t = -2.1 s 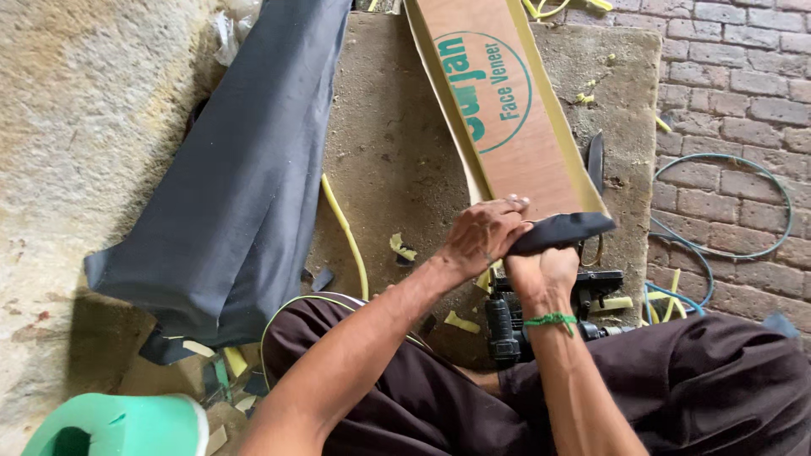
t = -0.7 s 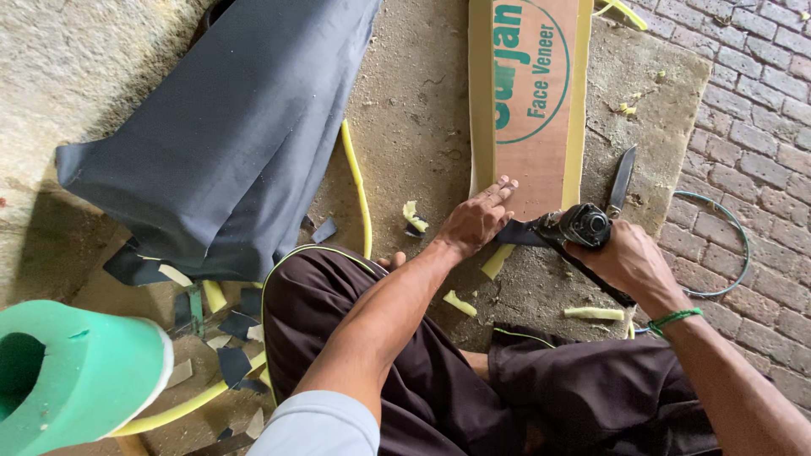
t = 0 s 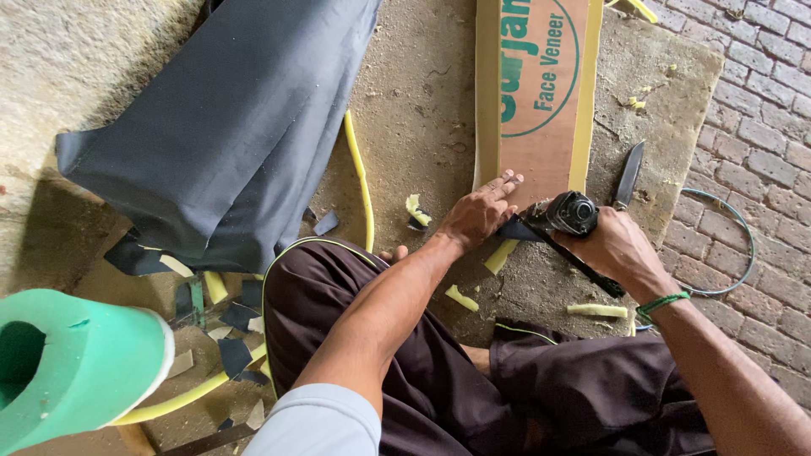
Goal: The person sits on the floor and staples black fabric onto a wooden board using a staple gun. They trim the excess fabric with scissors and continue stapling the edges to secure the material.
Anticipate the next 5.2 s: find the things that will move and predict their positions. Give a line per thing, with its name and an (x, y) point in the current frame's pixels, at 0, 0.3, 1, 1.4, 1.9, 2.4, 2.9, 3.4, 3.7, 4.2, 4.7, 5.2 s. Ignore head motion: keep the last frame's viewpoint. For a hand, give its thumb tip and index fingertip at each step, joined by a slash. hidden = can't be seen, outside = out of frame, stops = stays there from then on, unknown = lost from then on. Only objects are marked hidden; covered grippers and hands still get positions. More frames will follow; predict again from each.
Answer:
wooden board with black fabric: (536, 101) (535, 101) (540, 92) (555, 132) (608, 244) (709, 358) (751, 122) (602, 283) (567, 243) (566, 60) (547, 77) (537, 80)
black pneumatic staple gun: (570, 222) (559, 218) (530, 311) (521, 321) stops
left hand: (512, 208)/(499, 211) (512, 209)/(494, 215) (519, 206)/(512, 191) (544, 268)/(535, 255) (620, 394)/(678, 377) (624, 269)/(694, 236) unknown
right hand: (555, 239)/(572, 233) (550, 235)/(562, 226) (520, 339)/(518, 293) (551, 313)/(531, 303) (613, 412)/(622, 382) outside (795, 443)/outside (710, 415)/(703, 405) (631, 386)/(609, 369) (556, 236)/(559, 223) (539, 216)/(539, 215) (524, 221)/(522, 216)

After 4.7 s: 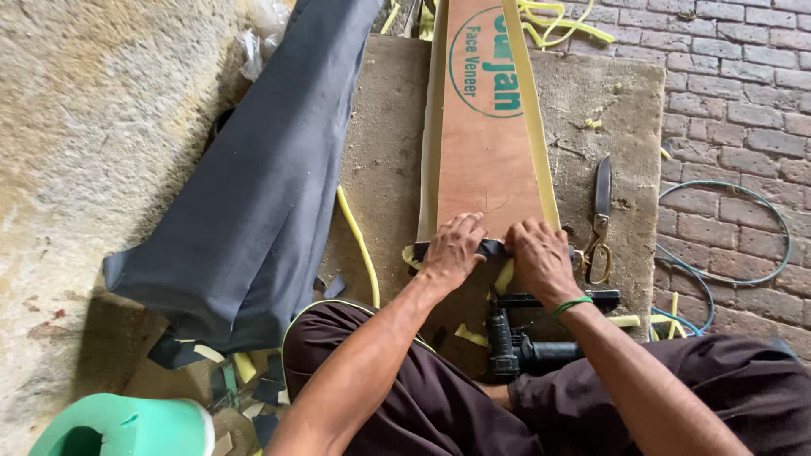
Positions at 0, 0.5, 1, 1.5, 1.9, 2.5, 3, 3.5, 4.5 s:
wooden board with black fabric: (487, 127) (478, 131) (483, 132) (480, 130) (498, 135) (495, 147) (492, 147) (491, 149) (506, 136)
black pneumatic staple gun: (532, 342) (532, 342) (532, 342) (532, 342) (532, 342) (519, 337) (544, 321) (558, 258) (546, 356)
left hand: (479, 256)/(482, 230) (471, 245)/(482, 233) (471, 243)/(486, 237) (473, 245)/(486, 235) (515, 236)/(511, 226) (502, 252)/(504, 245) (513, 253)/(500, 233) (511, 245)/(497, 226) (501, 253)/(503, 246)
right hand: (515, 245)/(515, 245) (503, 253)/(500, 248) (525, 274)/(524, 253) (544, 255)/(541, 255) (578, 261)/(537, 252) (518, 355)/(523, 332) (558, 335)/(546, 304) (551, 274)/(577, 265) (537, 342)/(523, 316)

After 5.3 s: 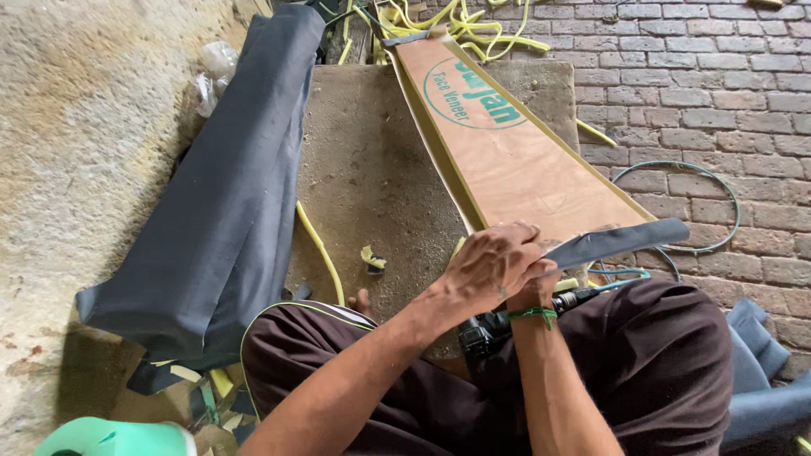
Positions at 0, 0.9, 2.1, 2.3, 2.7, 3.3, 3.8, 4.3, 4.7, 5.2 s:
wooden board with black fabric: (507, 149) (463, 145) (462, 143) (463, 143) (462, 143) (460, 141) (459, 141) (457, 141) (461, 139) (465, 147)
black pneumatic staple gun: (497, 329) (497, 329) (515, 234) (515, 232) (502, 227) (486, 224) (477, 220) (475, 223) (468, 221) (497, 283)
left hand: (551, 265)/(537, 248) (460, 240)/(457, 228) (453, 233)/(452, 226) (453, 232)/(453, 223) (451, 231)/(453, 226) (452, 228)/(451, 209) (450, 228)/(450, 214) (450, 227)/(432, 235) (444, 224)/(442, 223) (443, 218)/(430, 228)
right hand: (557, 240)/(525, 229) (489, 250)/(454, 244) (523, 255)/(529, 244) (519, 253)/(532, 246) (505, 247)/(517, 236) (488, 242)/(504, 233) (477, 239)/(495, 230) (472, 242)/(486, 229) (465, 238)/(478, 226) (484, 306)/(477, 280)

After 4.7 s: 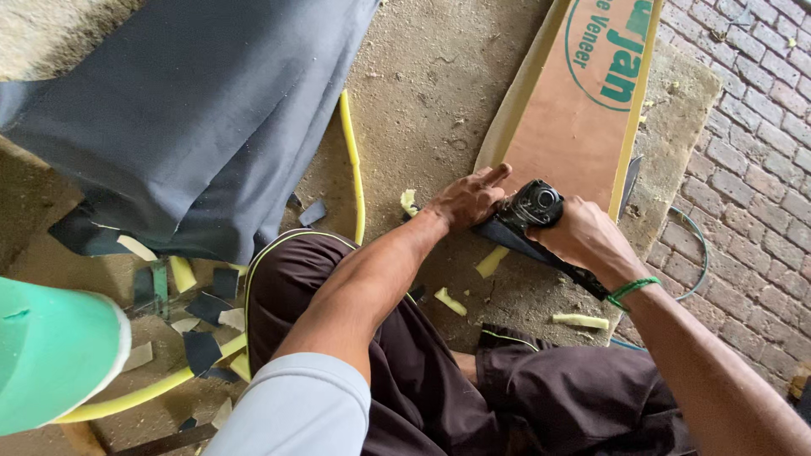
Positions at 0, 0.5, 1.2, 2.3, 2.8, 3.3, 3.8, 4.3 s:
wooden board with black fabric: (580, 117) (588, 130) (586, 141) (575, 136) (592, 152) (600, 154) (501, 102) (496, 128)
black pneumatic staple gun: (537, 213) (536, 294) (492, 333) (492, 333) (492, 333) (492, 333) (489, 323) (513, 346)
left hand: (499, 197)/(496, 194) (513, 195)/(486, 195) (495, 240)/(486, 242) (632, 292)/(648, 275) (729, 314)/(737, 293) (719, 297)/(712, 282) (555, 242)/(564, 237) (553, 259)/(557, 241)
right hand: (532, 234)/(548, 226) (523, 318)/(526, 287) (571, 285)/(554, 283) (682, 299)/(623, 271) (670, 257)/(645, 225) (681, 289)/(669, 262) (538, 370)/(546, 345) (544, 367)/(527, 323)

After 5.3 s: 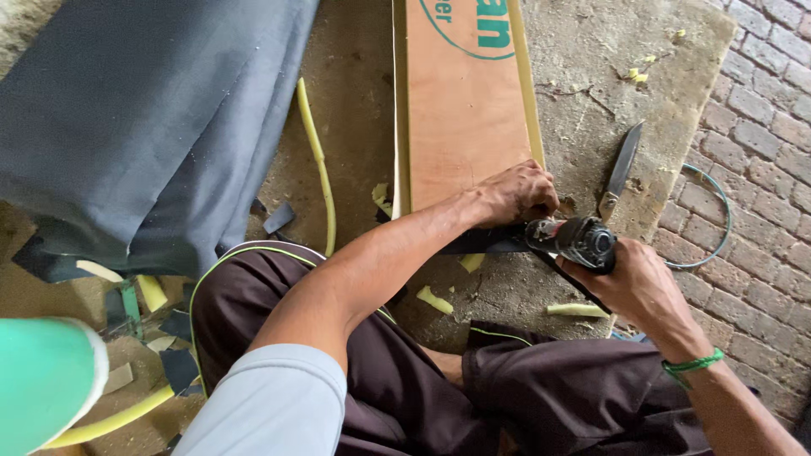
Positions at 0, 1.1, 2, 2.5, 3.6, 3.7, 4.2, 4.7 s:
wooden board with black fabric: (465, 117) (462, 118) (468, 68) (475, 58) (471, 61) (470, 62) (471, 63) (472, 51)
black pneumatic staple gun: (583, 247) (600, 241) (553, 354) (582, 341) stops
left hand: (540, 210)/(533, 217) (550, 211)/(541, 212) (470, 234)/(470, 240) (474, 254)/(474, 260) (479, 240)/(467, 260) (479, 240)/(466, 259) (480, 239)/(465, 258) (477, 222)/(478, 237)
right hand: (565, 268)/(587, 269) (578, 260)/(591, 248) (527, 342)/(521, 300) (588, 232)/(587, 229) (566, 229)/(581, 216) (566, 228)/(580, 216) (565, 228)/(583, 214) (587, 216)/(601, 207)

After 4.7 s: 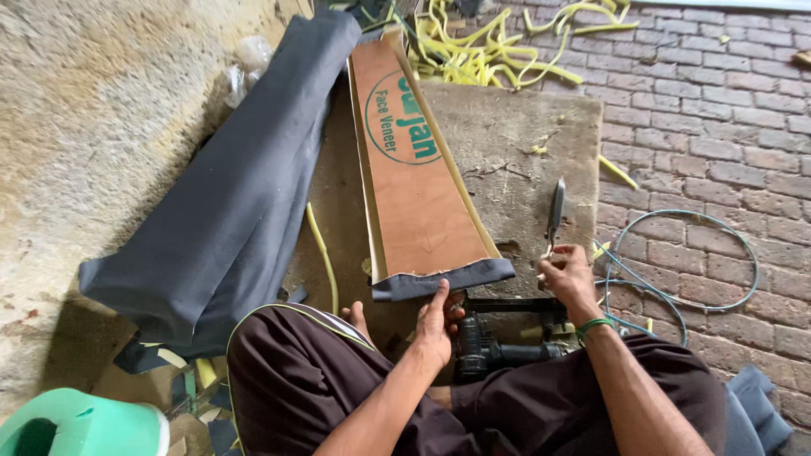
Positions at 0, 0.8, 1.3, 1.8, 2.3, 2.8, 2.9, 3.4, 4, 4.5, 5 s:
wooden board with black fabric: (412, 167) (398, 198) (395, 343) (409, 357) (382, 367) (374, 367) (371, 369) (349, 364) (356, 369) (351, 345) (314, 294)
large brass-handled scissors: (553, 236) (562, 266) (597, 282) (441, 311) (353, 323) (339, 323) (337, 323) (411, 434) outside (387, 415) (423, 380)
left hand: (445, 281)/(453, 294) (362, 303)/(360, 296) outside/(218, 439) (196, 424)/(211, 388) (184, 400)/(173, 385) (185, 384)/(171, 383) (179, 385)/(161, 381) (174, 414)/(167, 402) (155, 427)/(146, 426) (225, 449)/(217, 422) (203, 434)/(176, 405)
right hand: (539, 261)/(552, 252) (558, 275)/(552, 285) (576, 288)/(572, 300) (466, 366)/(477, 324) (396, 365)/(383, 303) (376, 352)/(370, 305) (372, 348)/(367, 306) (452, 434)/(440, 422) outside (446, 443)/(435, 422) (458, 396)/(496, 380)

